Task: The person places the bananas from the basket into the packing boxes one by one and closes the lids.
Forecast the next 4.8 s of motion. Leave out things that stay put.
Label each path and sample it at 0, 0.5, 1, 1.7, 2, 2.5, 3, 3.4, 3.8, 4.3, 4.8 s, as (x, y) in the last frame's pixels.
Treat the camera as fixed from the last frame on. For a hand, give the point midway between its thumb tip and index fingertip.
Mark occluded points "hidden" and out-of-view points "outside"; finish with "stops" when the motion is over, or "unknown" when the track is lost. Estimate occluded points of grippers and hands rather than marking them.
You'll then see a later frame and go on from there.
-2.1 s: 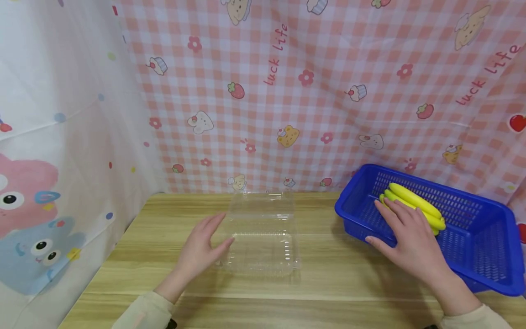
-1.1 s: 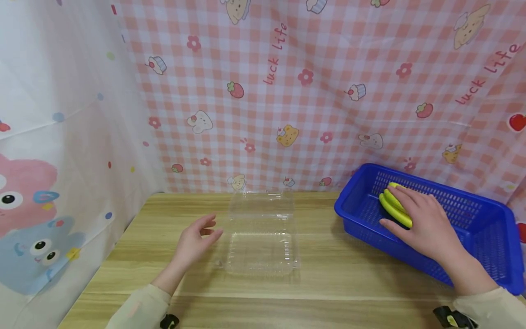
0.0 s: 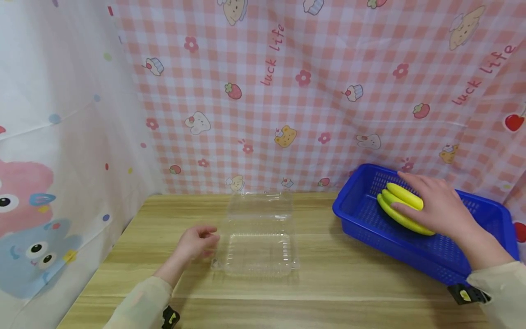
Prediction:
right hand: (388, 187) (390, 184) (394, 180) (398, 177) (398, 177) (394, 180) (396, 182) (398, 186) (394, 195) (389, 203) (391, 205)

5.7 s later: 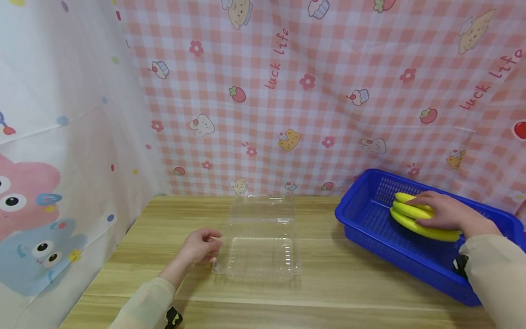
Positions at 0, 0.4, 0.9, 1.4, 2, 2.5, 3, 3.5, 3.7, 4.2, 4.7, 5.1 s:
bunch of yellow bananas: (422, 218) (431, 217) (432, 208) (428, 198) (407, 191) (383, 192) (359, 196) (335, 202) (324, 206) (300, 217) (278, 227) (267, 235)
right hand: (402, 211) (406, 210) (409, 201) (409, 194) (393, 190) (372, 192) (349, 196) (327, 203) (318, 207) (296, 217) (275, 228) (263, 235)

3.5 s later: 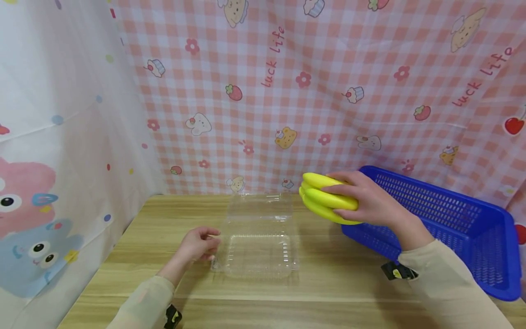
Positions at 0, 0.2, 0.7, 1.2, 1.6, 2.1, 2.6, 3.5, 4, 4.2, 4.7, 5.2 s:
bunch of yellow bananas: (331, 198) (321, 203) (298, 214) (276, 224) (266, 232) (259, 240) (257, 247) stops
right hand: (323, 199) (315, 204) (293, 214) (272, 225) (261, 232) (253, 240) (249, 247) (247, 248) (249, 248) (250, 249) (260, 244) (273, 236)

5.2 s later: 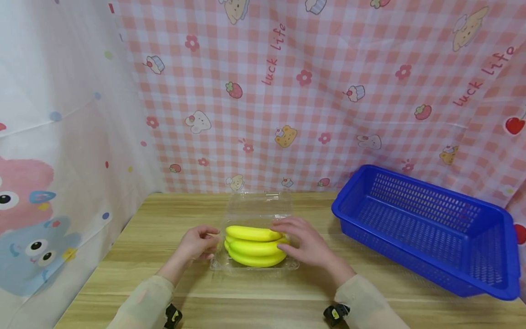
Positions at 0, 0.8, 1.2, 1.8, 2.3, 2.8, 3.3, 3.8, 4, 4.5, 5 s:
clear plastic clamshell box: (257, 236) (257, 236) (257, 236) (257, 236) (257, 236) (257, 236) (258, 235) (258, 233) (258, 229) (258, 224) (258, 224)
left hand: (220, 233) (220, 233) (219, 229) (218, 215) (220, 207) (223, 204) (225, 201) (224, 197) (225, 195) (224, 190) (222, 190)
right hand: (272, 235) (290, 217) (296, 213) (299, 211) (296, 207) (295, 203) (291, 201) (292, 198) (293, 194) (293, 188) (292, 187)

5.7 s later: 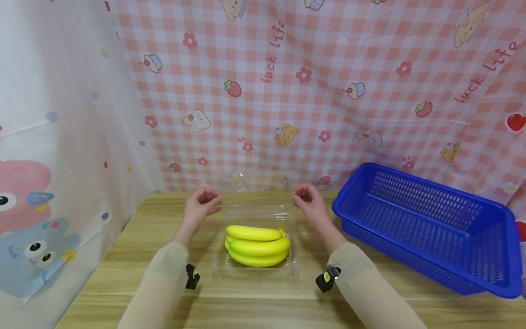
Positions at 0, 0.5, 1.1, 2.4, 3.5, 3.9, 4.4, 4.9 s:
clear plastic clamshell box: (257, 227) (257, 231) (256, 236) (256, 242) stops
left hand: (220, 195) (219, 203) (217, 212) (217, 233) (217, 236) stops
right hand: (293, 193) (294, 200) (294, 212) (296, 234) (296, 238) stops

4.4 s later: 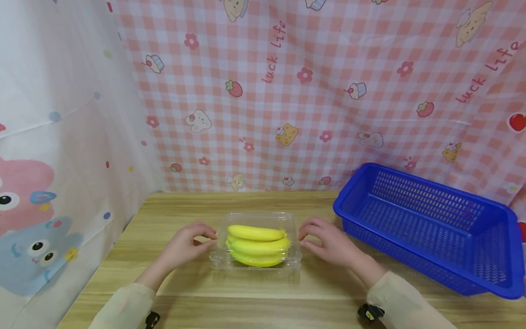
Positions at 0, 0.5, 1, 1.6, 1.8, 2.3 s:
left hand: (217, 238) (216, 238) (217, 243) (218, 248) stops
right hand: (297, 238) (298, 240) (296, 245) (294, 249) stops

